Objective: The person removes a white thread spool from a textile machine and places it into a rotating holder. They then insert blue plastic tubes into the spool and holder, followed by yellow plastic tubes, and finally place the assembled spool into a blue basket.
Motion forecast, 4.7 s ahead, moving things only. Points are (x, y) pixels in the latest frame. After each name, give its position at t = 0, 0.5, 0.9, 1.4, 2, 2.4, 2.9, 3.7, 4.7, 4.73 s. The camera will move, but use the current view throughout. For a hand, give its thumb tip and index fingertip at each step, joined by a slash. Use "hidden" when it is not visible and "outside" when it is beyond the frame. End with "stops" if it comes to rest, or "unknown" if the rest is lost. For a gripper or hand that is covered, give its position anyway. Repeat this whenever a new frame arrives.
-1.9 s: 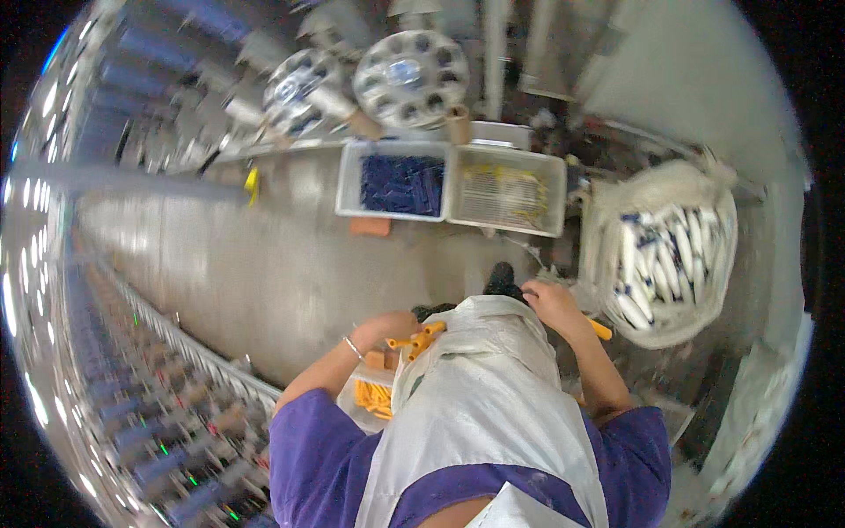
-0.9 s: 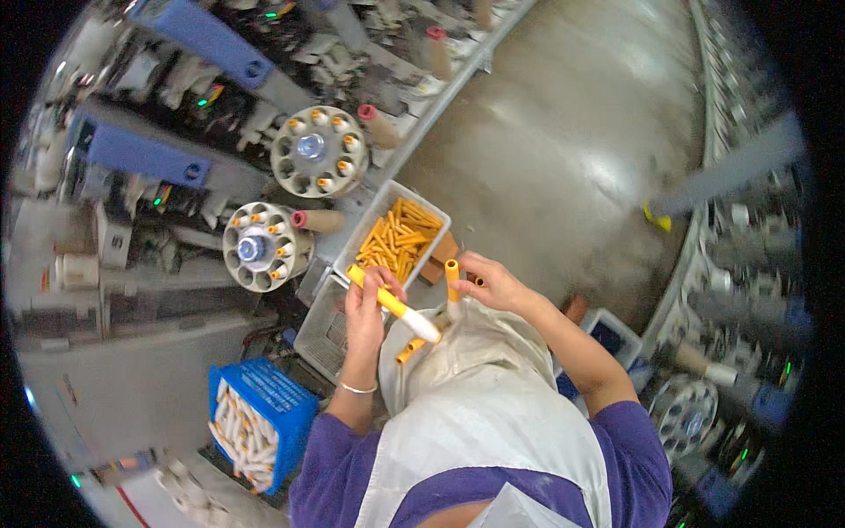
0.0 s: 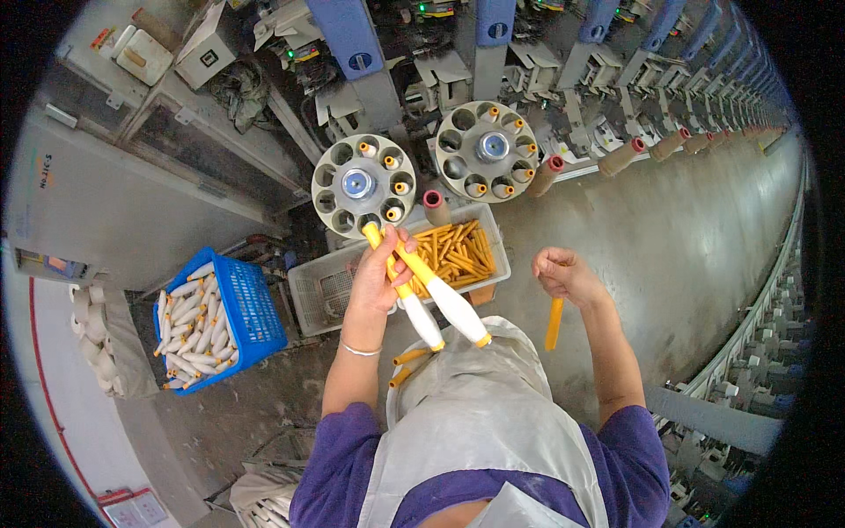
empty yellow plastic tube: (554, 321) (522, 270) (567, 212) (601, 160) (565, 153) (557, 133) (581, 148) (621, 175) hidden hidden
yellow bobbin with white thread: (404, 290) (375, 246) (433, 234) (336, 253) (340, 218) (417, 175) (416, 157) (463, 138) (449, 142) (449, 142)
yellow bobbin with white thread: (440, 290) (396, 206) (469, 186) (350, 205) (338, 140) (427, 103) (435, 86) (483, 80) (431, 158) (433, 157)
yellow bobbin with white thread: (515, 127) (515, 127) (515, 127) (515, 127) (515, 127) (484, 126) (534, 96) hidden (491, 98) (491, 98)
yellow bobbin with white thread: (526, 148) (526, 148) (526, 148) (526, 148) (526, 148) (526, 148) (526, 148) (526, 148) (527, 120) (519, 127)
left hand: (384, 226)/(401, 238) (329, 197)/(342, 200) (403, 167)/(412, 172) (289, 215)/(294, 214) (322, 164)/(316, 160) (405, 118)/(403, 115) (406, 97)/(403, 96) (463, 82)/(460, 82) (394, 112)/(410, 109) (393, 112)/(410, 109)
right hand: (537, 260)/(533, 275) (479, 212)/(471, 225) (527, 159)/(523, 169) (597, 93)/(598, 103) (502, 142)/(500, 134) (487, 116)/(492, 115) (548, 88)/(546, 82) (548, 130)/(547, 133) (536, 106)/(534, 102) (540, 107)/(536, 102)

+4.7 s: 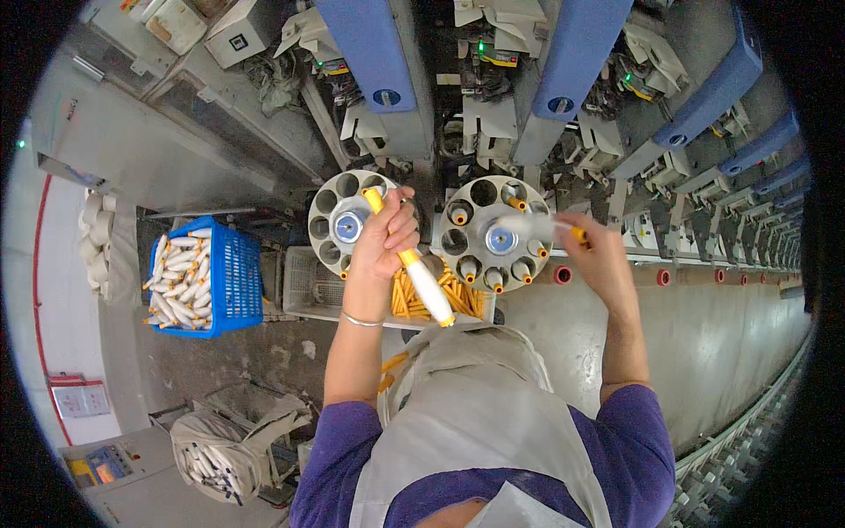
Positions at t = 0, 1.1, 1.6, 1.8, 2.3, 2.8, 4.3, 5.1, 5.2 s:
empty yellow plastic tube: hidden (581, 292) (617, 316) (577, 322) (609, 311) (575, 289) (603, 284) (582, 278) (594, 293)
yellow bobbin with white thread: (411, 260) (509, 237) (529, 228) (516, 246) (518, 249) (523, 250) (456, 244) stops
yellow bobbin with white thread: (514, 199) hidden hidden hidden hidden hidden (533, 200) (513, 197) (513, 197)
left hand: (387, 192)/(408, 194) (526, 191)/(530, 196) (546, 161)/(555, 177) (542, 167)/(554, 188) (541, 175)/(552, 196) (532, 186)/(547, 197) (555, 193)/(549, 180) (406, 273)/(396, 259) (388, 328)/(385, 313)
right hand: (561, 235)/(562, 223) (593, 228)/(579, 245) (570, 262)/(570, 278) (535, 286)/(539, 303) (563, 251)/(558, 259) (562, 239)/(558, 253) (600, 224)/(595, 242) (517, 243)/(510, 235) (529, 250)/(526, 242)

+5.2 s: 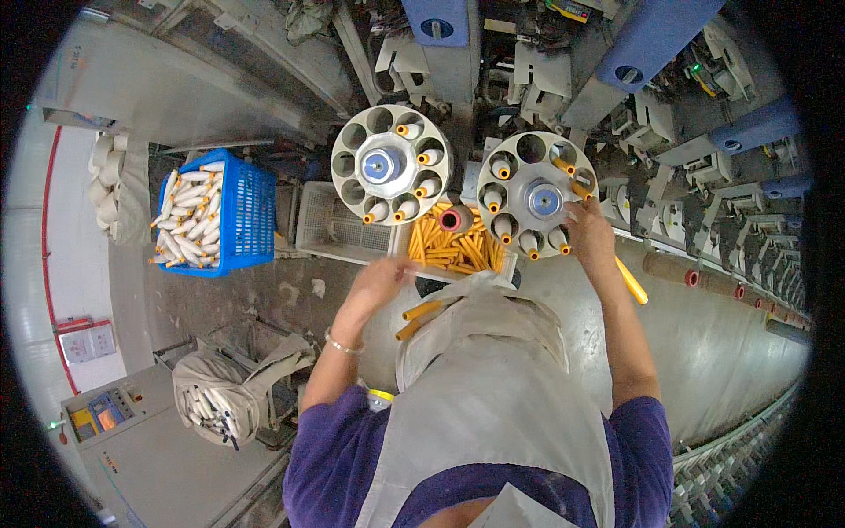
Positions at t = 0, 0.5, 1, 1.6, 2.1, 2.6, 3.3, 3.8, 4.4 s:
empty yellow plastic tube: (630, 280) (599, 300) (550, 328) (640, 280) (609, 244) (621, 280) (637, 296) hidden hidden
yellow bobbin with white thread: (594, 232) (594, 232) (594, 232) (594, 232) (584, 221) (578, 214) (578, 265) (589, 224) (589, 224)
yellow bobbin with white thread: (421, 310) (399, 293) (432, 255) (503, 301) (388, 221) (530, 221) (468, 232) (429, 239) (421, 202)
left hand: (409, 283)/(407, 265) (387, 278)/(388, 273) (383, 171)/(409, 189) (525, 301)/(524, 305) (406, 208)/(407, 211) (536, 206)/(537, 209) (514, 229)/(518, 208) (413, 261)/(406, 240) (444, 219)/(441, 217)
right hand: (570, 220)/(568, 210) (547, 236)/(546, 230) (490, 313)/(490, 321) (634, 202)/(628, 210) (550, 203)/(546, 196) (574, 218)/(582, 213) (612, 208)/(605, 231) (536, 247)/(537, 239) (523, 284)/(525, 275)

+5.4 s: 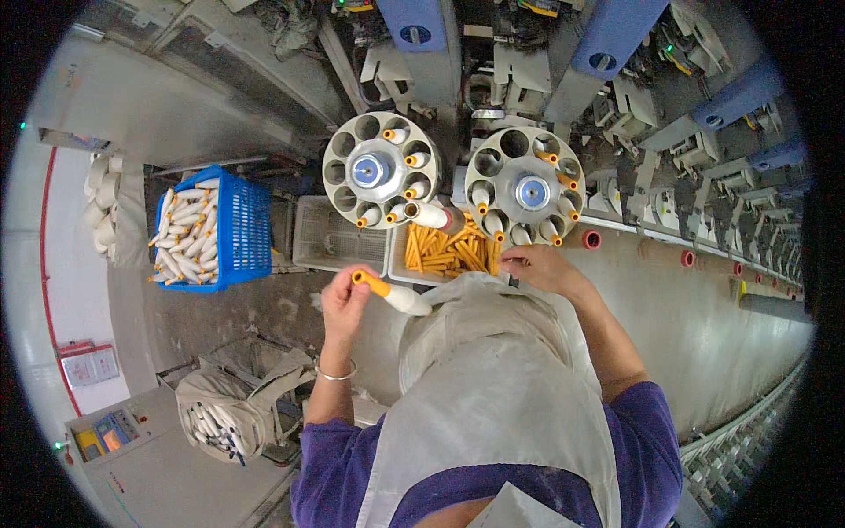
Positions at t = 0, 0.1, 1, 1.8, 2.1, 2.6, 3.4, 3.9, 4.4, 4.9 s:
empty yellow plastic tube: hidden hidden hidden (604, 323) (602, 318) (618, 312) (619, 297) (619, 288) hidden hidden
yellow bobbin full of white thread: (393, 294) (404, 295) (491, 306) (504, 301) (503, 298) (506, 294) (541, 282) (526, 274) (531, 277) (522, 278)
left hand: (366, 278)/(372, 273) (350, 255)/(372, 254) (455, 219)/(475, 230) (479, 239)/(493, 241) (476, 235)/(490, 235) (484, 232)/(495, 234) (529, 243)/(553, 261) (510, 239)/(528, 244) (525, 246)/(535, 246) (521, 258)/(522, 243)
right hand: (503, 267)/(504, 261) (489, 266)/(484, 258) (492, 333)/(503, 335) (521, 321)/(516, 313) (522, 311)/(520, 306) (524, 306)/(528, 298) (631, 184)/(637, 188) (520, 286)/(529, 284) (569, 236)/(565, 242) (518, 288)/(520, 284)

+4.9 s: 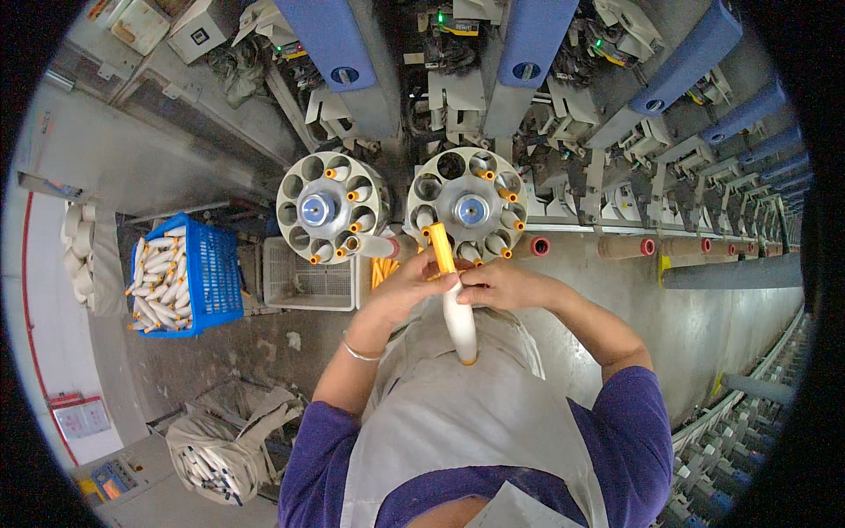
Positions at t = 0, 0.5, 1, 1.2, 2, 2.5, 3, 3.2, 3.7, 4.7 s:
empty yellow plastic tube: hidden hidden (556, 292) (562, 291) (586, 290) (580, 305) (549, 302) (527, 340) (474, 419) hidden
yellow bobbin full of white thread: (454, 293) (450, 293) (450, 292) (452, 295) (444, 296) (437, 290) (463, 302) (471, 327) (416, 411) (452, 481)
left hand: (457, 275)/(460, 260) (432, 261)/(477, 258) (437, 267)/(464, 268) (437, 273)/(462, 274) (428, 272)/(455, 262) (408, 246)/(436, 255) (441, 268)/(465, 278) (449, 288)/(473, 298) (406, 377)/(426, 389) (449, 461)/(460, 458)
right hand: (458, 303)/(463, 299) (492, 258)/(488, 264) (454, 315)/(469, 305) (461, 313)/(467, 318) (496, 268)/(489, 265) (481, 313)/(479, 303) (475, 329)/(478, 325) (510, 297)/(506, 304) (449, 419)/(445, 411) (483, 474)/(481, 470)

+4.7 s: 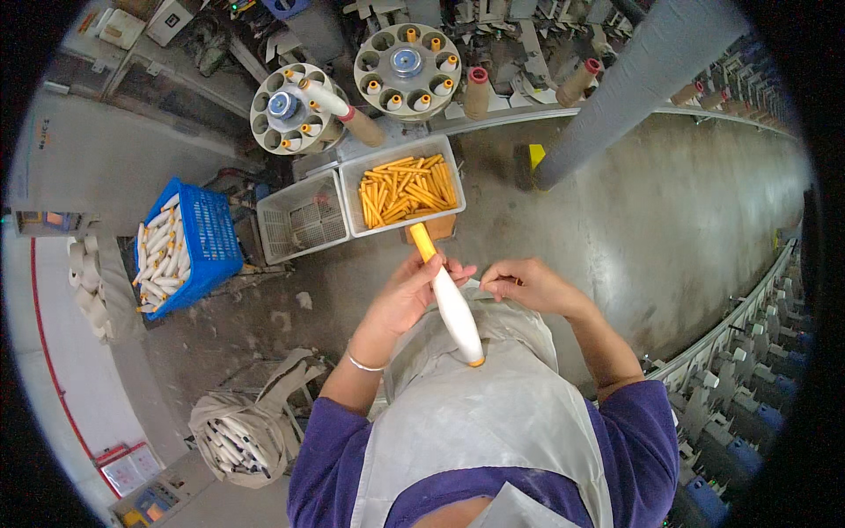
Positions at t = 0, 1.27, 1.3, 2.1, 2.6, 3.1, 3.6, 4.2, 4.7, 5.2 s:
empty yellow plastic tube: hidden (609, 298) (611, 299) (589, 314) (591, 284) (584, 298) hidden hidden (570, 313) hidden
yellow bobbin full of white thread: (449, 296) (489, 304) (490, 303) (534, 282) (534, 269) (523, 261) (507, 243) (498, 231) (495, 235) (484, 234)
left hand: (433, 257)/(448, 257) (502, 265)/(485, 277) (502, 264)/(485, 276) (513, 304)/(530, 310) (517, 309)/(504, 297) (512, 297)/(500, 282) (506, 295)/(481, 254) (494, 285)/(471, 243) (485, 282)/(462, 244) (484, 275)/(474, 245)
right hand: (490, 288)/(486, 287) (524, 309)/(521, 304) (523, 311)/(520, 303) (540, 305)/(527, 298) (584, 247)/(574, 256) (618, 249)/(608, 258) (535, 302)/(530, 303) (515, 269)/(516, 261) (532, 244)/(535, 242) (514, 256)/(512, 242)

